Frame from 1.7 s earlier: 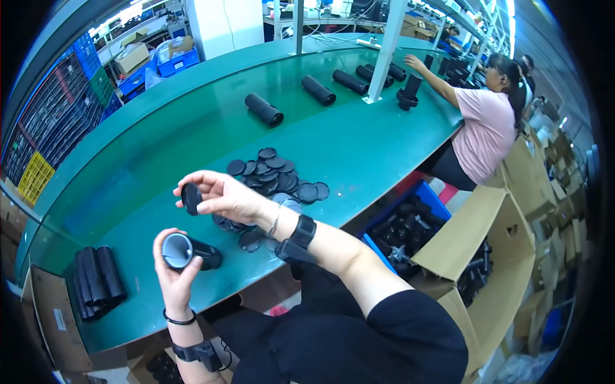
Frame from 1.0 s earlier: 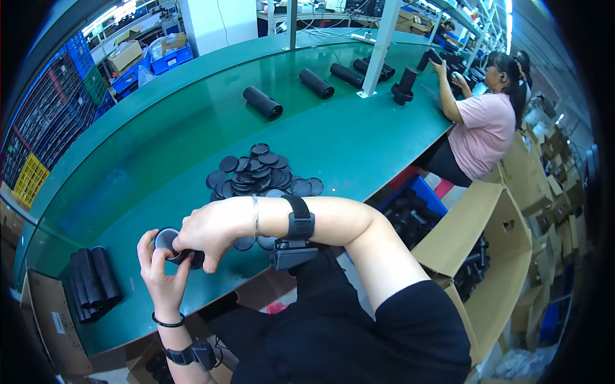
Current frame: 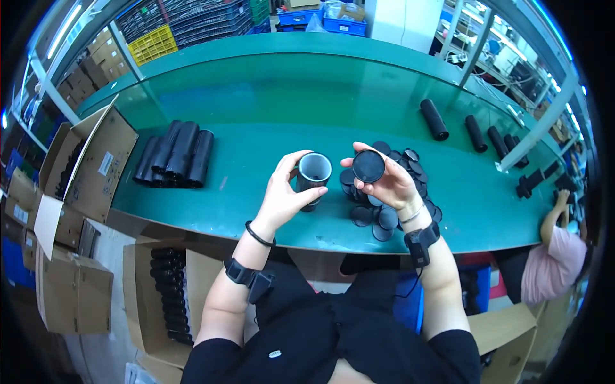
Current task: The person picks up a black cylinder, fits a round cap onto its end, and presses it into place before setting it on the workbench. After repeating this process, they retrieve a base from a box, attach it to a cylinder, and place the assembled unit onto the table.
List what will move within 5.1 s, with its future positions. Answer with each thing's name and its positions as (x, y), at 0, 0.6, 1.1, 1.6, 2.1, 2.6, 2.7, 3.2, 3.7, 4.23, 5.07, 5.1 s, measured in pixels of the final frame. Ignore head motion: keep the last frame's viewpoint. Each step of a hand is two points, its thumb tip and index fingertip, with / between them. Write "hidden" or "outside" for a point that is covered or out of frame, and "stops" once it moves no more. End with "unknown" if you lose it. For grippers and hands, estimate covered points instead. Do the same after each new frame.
black cylinder tube: (312, 179) (331, 181) (328, 189) (331, 190) (330, 190) (331, 189) (331, 189) (332, 189) (330, 190) (331, 190) (345, 186) (346, 183)
round black cap: (368, 166) (346, 171) (358, 180) (356, 184) (356, 183) (353, 185) (353, 185) (353, 186) (350, 187) (349, 186) (341, 184) (342, 181)
left hand: (322, 187)/(306, 149) (347, 197)/(336, 156) (368, 199)/(351, 163) (363, 196)/(351, 167) (363, 196)/(351, 167) (361, 195)/(349, 170) (363, 195)/(350, 170) (363, 195)/(354, 173) (361, 194)/(353, 173) (361, 194)/(353, 172) (355, 196)/(344, 155) (357, 193)/(346, 153)
right hand: (390, 155)/(354, 144) (352, 190)/(342, 154) (367, 198)/(356, 166) (365, 199)/(353, 170) (364, 200)/(351, 170) (359, 204)/(350, 170) (360, 202)/(350, 171) (362, 201)/(351, 175) (360, 203)/(351, 175) (359, 203)/(350, 175) (345, 175)/(334, 169) (347, 173)/(335, 167)

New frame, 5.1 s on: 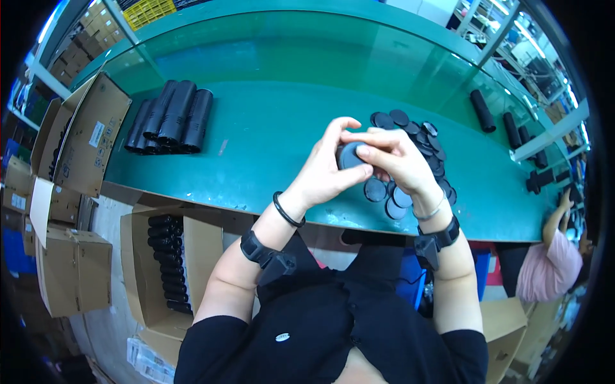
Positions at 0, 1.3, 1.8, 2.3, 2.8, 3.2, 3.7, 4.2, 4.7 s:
black cylinder tube: (357, 159) (435, 83) (455, 98) stops
black ribbed base with collar: hidden hidden hidden hidden (452, 338) (438, 334) (494, 360) (476, 281) (453, 252)
left hand: (369, 171)/(358, 125) (303, 130)/(312, 124) (318, 156)/(327, 148) (361, 202)/(377, 188) (431, 265)/(434, 261) (432, 266)/(433, 264) (492, 321)/(485, 317) (496, 289)/(491, 275) (470, 254)/(463, 245)
right hand: (360, 148)/(346, 140) (431, 94)/(443, 87) (460, 120)/(465, 111) (502, 381)/(500, 380) (453, 359)/(456, 356) (442, 336)/(442, 333) (480, 374)/(489, 367) (446, 366)/(446, 366) (420, 358)/(422, 363)

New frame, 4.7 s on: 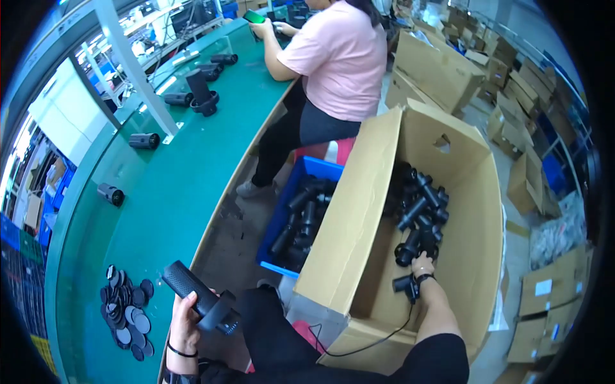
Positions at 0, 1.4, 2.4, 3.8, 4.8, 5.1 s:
black ribbed base with collar: (200, 300) (77, 261) (59, 288) stops
black ribbed base with collar: hidden (206, 201) (79, 348) (71, 329) (61, 357) (61, 357)
black ribbed base with collar: hidden (303, 209) (82, 374) (77, 360) hidden hidden
black ribbed base with collar: hidden outside (131, 335) (132, 332) (103, 342) (95, 332)
left hand: (191, 293)/(195, 284) (75, 256)/(68, 260) (75, 359)/(74, 353) (55, 330)/(58, 323) unknown
right hand: (413, 259)/(423, 253) (267, 217)/(259, 195) (82, 350)/(77, 343) (86, 335)/(82, 332) (83, 338)/(70, 333) (77, 322)/(67, 317)

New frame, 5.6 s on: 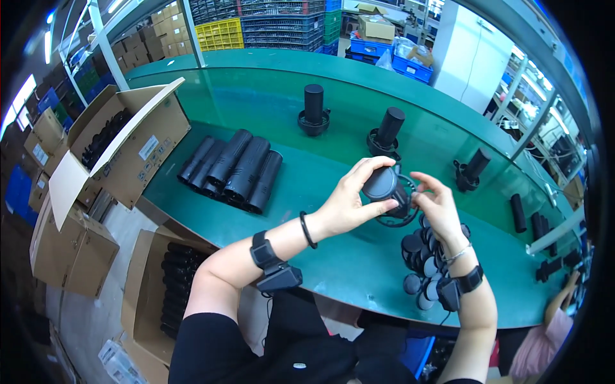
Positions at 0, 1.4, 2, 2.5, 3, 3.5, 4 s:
black ribbed base with collar: (388, 192) (285, 113) stops
black cylinder tube: (247, 169) (249, 168) (343, 227) (366, 235) (369, 237) (371, 235) (368, 231)
left hand: (394, 216)/(395, 162) (267, 156)/(256, 128) (349, 238)/(354, 192) (367, 241)/(366, 204) (367, 248)/(365, 234) (369, 246)/(369, 234) (366, 242)/(371, 231)
right hand: (415, 194)/(412, 175) (428, 278)/(423, 260) (401, 306)/(396, 289) (378, 239)/(375, 223) (381, 244)/(380, 231) (381, 246)/(384, 236) (380, 240)/(380, 233)

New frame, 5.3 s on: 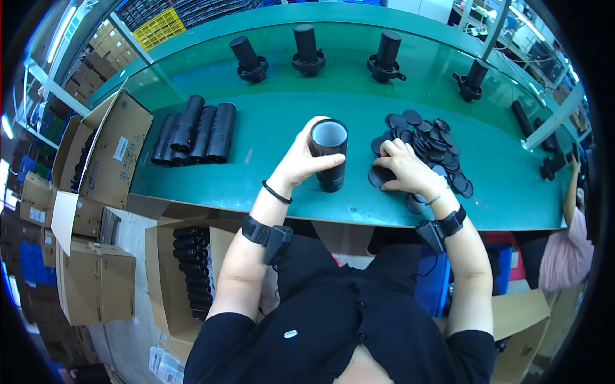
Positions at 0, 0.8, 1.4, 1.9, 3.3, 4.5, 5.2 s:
black cylinder tube: (330, 154) (344, 169) (320, 140) (319, 146) (304, 144) (282, 139) (280, 131)
round black cap: (381, 177) (383, 141) (375, 139) (356, 140) (342, 140) (313, 149) (330, 129)
left hand: (344, 160)/(336, 124) (363, 186)/(368, 149) (351, 163)/(345, 124) (366, 173)/(353, 125) (357, 157)/(347, 131) (328, 159)/(319, 117) (322, 161)/(307, 115)
right hand: (388, 186)/(378, 162) (392, 154)/(376, 121) (378, 157)/(368, 118) (365, 160)/(351, 124) (356, 156)/(333, 130) (317, 141)/(309, 134) (329, 115)/(320, 118)

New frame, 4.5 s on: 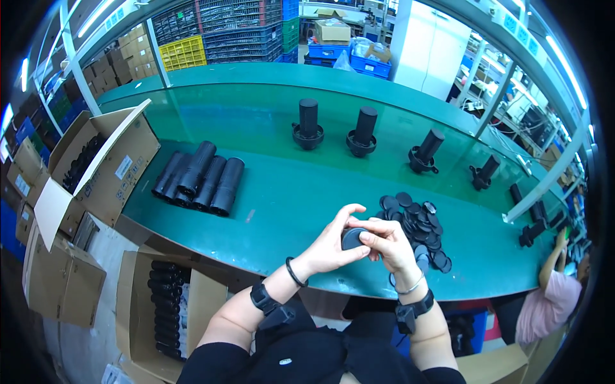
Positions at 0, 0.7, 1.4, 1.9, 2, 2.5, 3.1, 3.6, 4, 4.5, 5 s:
black cylinder tube: (357, 241) (346, 228) (257, 119) (249, 115) (249, 129) stops
round black cap: (355, 239) (367, 218) hidden hidden hidden hidden hidden hidden hidden hidden hidden
black cylinder tube: (196, 168) (196, 168) (196, 168) (196, 168) (196, 168) (190, 162) (273, 200) (292, 208) (295, 215) (302, 234) (301, 209)
round black cap: hidden hidden hidden hidden hidden hidden (357, 217) (354, 203) (345, 207) (329, 211) (350, 207)
left hand: (368, 250)/(363, 206) (351, 246)/(346, 198) (265, 141)/(250, 127) (261, 136)/(247, 123) (259, 138)/(247, 123) (198, 172)/(188, 146) (285, 221)/(281, 186) (309, 223)/(299, 191) (310, 237)/(312, 202) (311, 251)/(324, 220) (315, 229)/(311, 196)
right hand: (362, 233)/(352, 223) (373, 205)/(360, 205) (339, 280)/(334, 277) (341, 278)/(337, 275) (341, 277)/(337, 274) (338, 271)/(333, 269) (357, 226)/(356, 207) (371, 199)/(346, 188) (364, 196)/(340, 187) (338, 226)/(331, 190) (366, 212)/(350, 185)

